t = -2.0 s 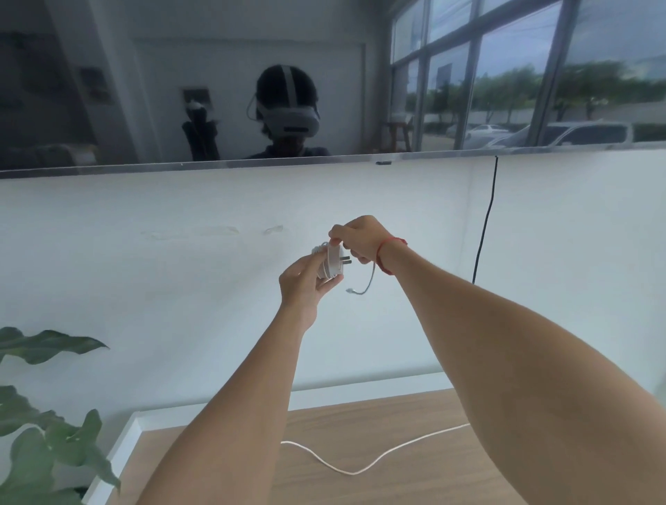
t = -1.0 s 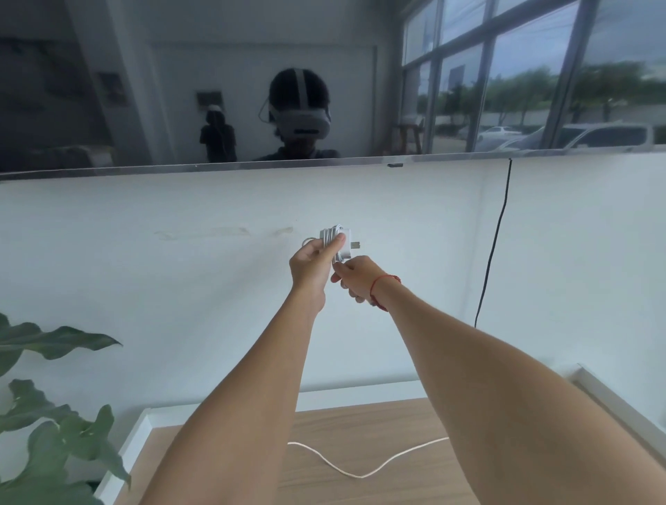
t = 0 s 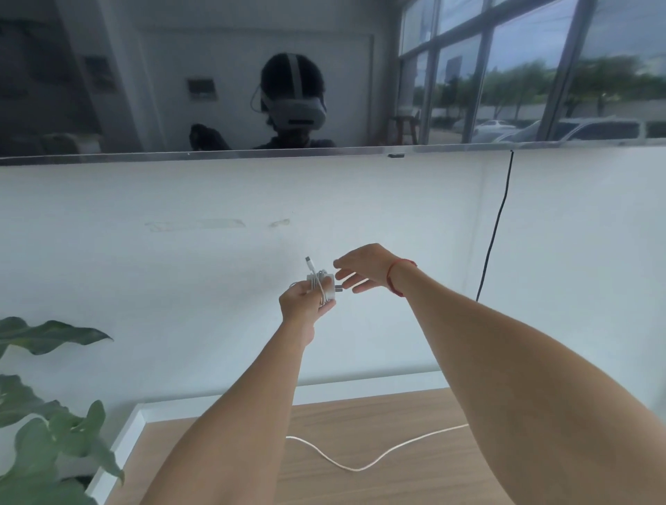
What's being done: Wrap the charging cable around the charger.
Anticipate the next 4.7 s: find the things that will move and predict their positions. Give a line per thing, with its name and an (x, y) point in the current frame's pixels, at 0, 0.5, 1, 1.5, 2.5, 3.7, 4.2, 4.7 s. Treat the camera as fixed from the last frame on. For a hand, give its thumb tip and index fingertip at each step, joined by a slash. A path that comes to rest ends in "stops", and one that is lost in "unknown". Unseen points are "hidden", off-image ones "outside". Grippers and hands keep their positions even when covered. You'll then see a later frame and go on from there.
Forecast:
white charger with coiled cable: (323, 287) (324, 290) (349, 318) (394, 438) (418, 478) (423, 490) (427, 494) (427, 487)
left hand: (332, 276)/(326, 286) (334, 285)/(328, 294) (361, 329)/(350, 329) (384, 454)/(389, 450) (414, 496)/(405, 500) (415, 475)/(415, 489) (420, 469)/(414, 487) (419, 469)/(418, 479)
right hand: (336, 265)/(336, 271) (316, 273)/(329, 281) (366, 297)/(363, 306) (395, 424)/(399, 425) (413, 459)/(421, 463) (418, 456)/(419, 462) (415, 460)/(413, 458) (432, 460)/(429, 459)

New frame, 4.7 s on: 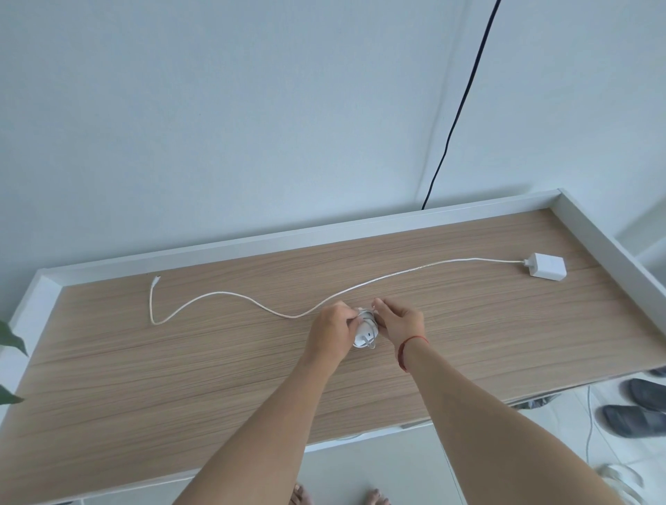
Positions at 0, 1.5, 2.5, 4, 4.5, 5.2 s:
white charger with coiled cable: (364, 329) (362, 334) (357, 326) (359, 323) (352, 319) (328, 317)
left hand: (358, 315)/(356, 323) (368, 338)/(358, 337) (355, 322)/(356, 299) (361, 338)/(367, 310) (365, 337)/(352, 317) (328, 334)/(316, 313)
right hand: (373, 305)/(370, 305) (373, 308)/(376, 311) (375, 304)/(375, 311) (370, 310)/(366, 316) (363, 307)/(365, 313) (324, 286)/(330, 301)

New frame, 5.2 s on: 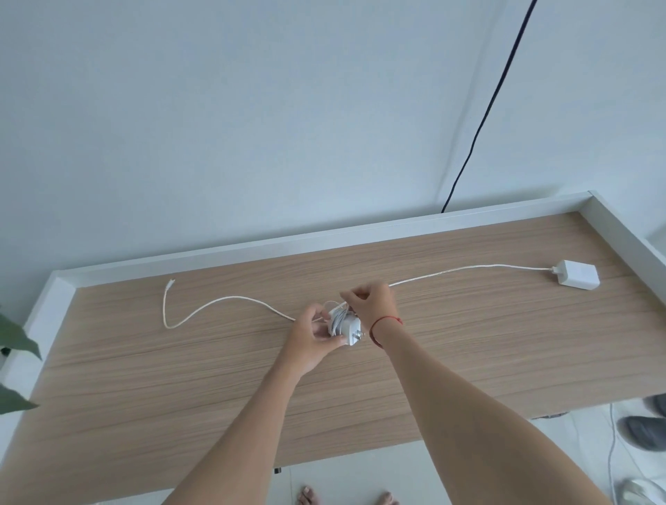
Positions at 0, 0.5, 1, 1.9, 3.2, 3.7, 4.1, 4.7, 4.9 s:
white charger with coiled cable: (346, 326) (325, 327) (317, 334) (313, 332) (307, 336) (310, 338) (317, 335) (337, 334) (337, 336)
left hand: (345, 344)/(332, 322) (332, 338)/(327, 323) (331, 340)/(325, 310) (323, 336)/(317, 303) (310, 346)/(306, 314) (304, 319)/(308, 322) (300, 312)/(302, 332) (319, 305)/(323, 309) (326, 303)/(328, 307)
right hand: (342, 293)/(347, 310) (316, 299)/(322, 302) (317, 309)/(319, 317) (323, 316)/(321, 323) (315, 308)/(315, 320) (309, 309)/(313, 321) (318, 303)/(322, 328) (343, 320)/(340, 316) (334, 321)/(336, 316)

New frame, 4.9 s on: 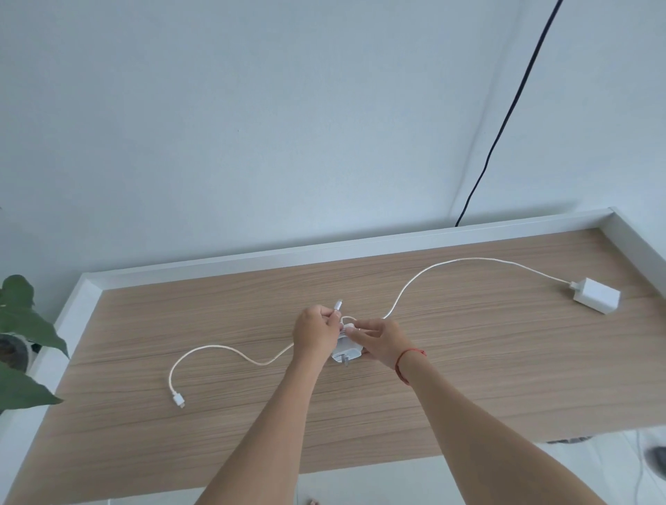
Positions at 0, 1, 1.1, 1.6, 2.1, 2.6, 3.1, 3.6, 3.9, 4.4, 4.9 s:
white charger with coiled cable: (348, 346) (342, 345) (342, 344) (331, 339) (325, 337) (319, 337) (318, 338) (316, 337) (315, 336) (319, 332) (318, 330)
left hand: (337, 312)/(339, 317) (342, 318)/(338, 321) (341, 322)/(336, 322) (325, 321)/(328, 323) (321, 319)/(328, 317) (307, 328)/(307, 339) (317, 333)/(308, 346) (316, 337)/(308, 350) (314, 340)/(308, 352) (320, 338)/(309, 354) (323, 337)/(308, 348)
right hand: (344, 331)/(346, 326) (341, 306)/(339, 312) (345, 306)/(344, 314) (343, 351)/(336, 324) (329, 331)/(332, 319) (323, 331)/(323, 321) (324, 331)/(321, 322) (322, 328)/(319, 321) (321, 327)/(317, 320) (324, 325)/(321, 320) (326, 332)/(322, 323)

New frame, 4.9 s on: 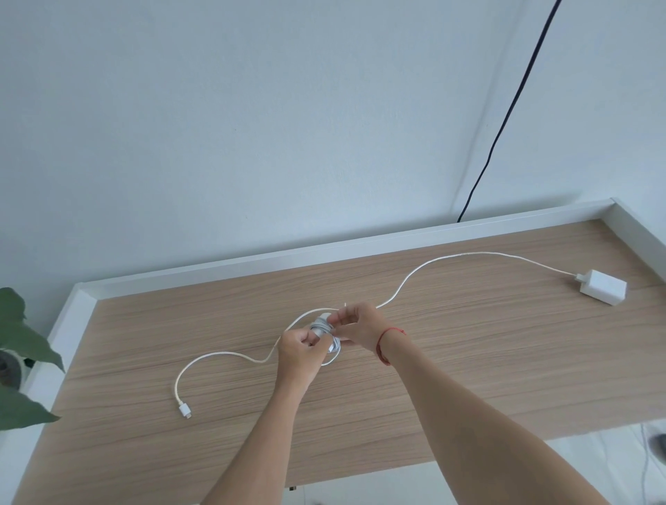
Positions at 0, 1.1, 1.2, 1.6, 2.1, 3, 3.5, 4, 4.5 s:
white charger with coiled cable: (325, 333) (327, 327) (326, 326) (328, 322) stops
left hand: (329, 340)/(315, 352) (330, 332)/(321, 349) (331, 333)/(321, 350) (330, 327)/(328, 341) (334, 320)/(326, 340) (330, 319)/(323, 313) (330, 319)/(329, 316) (330, 318)/(326, 315) (327, 320)/(320, 314)
right hand: (332, 335)/(328, 326) (336, 325)/(332, 317) (336, 323)/(330, 316) (337, 331)/(330, 309) (333, 320)/(322, 305) (332, 318)/(340, 314) (336, 315)/(345, 320) (332, 320)/(342, 321) (334, 321)/(340, 308)

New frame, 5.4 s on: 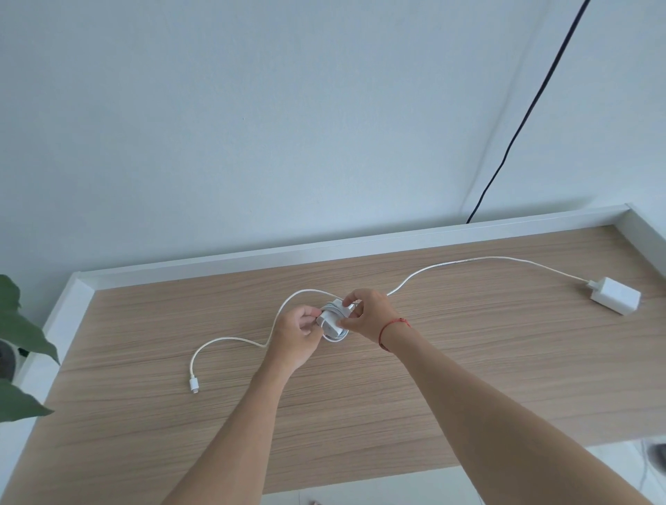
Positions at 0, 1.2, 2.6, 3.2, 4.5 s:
left hand: (320, 324)/(322, 315) (320, 319)/(319, 316) (347, 322)/(336, 297) (348, 323)/(339, 293) (349, 315)/(347, 296)
right hand: (338, 321)/(343, 308) (348, 309)/(342, 307) (356, 301)/(351, 305) (365, 302)/(353, 307) (356, 302)/(349, 307)

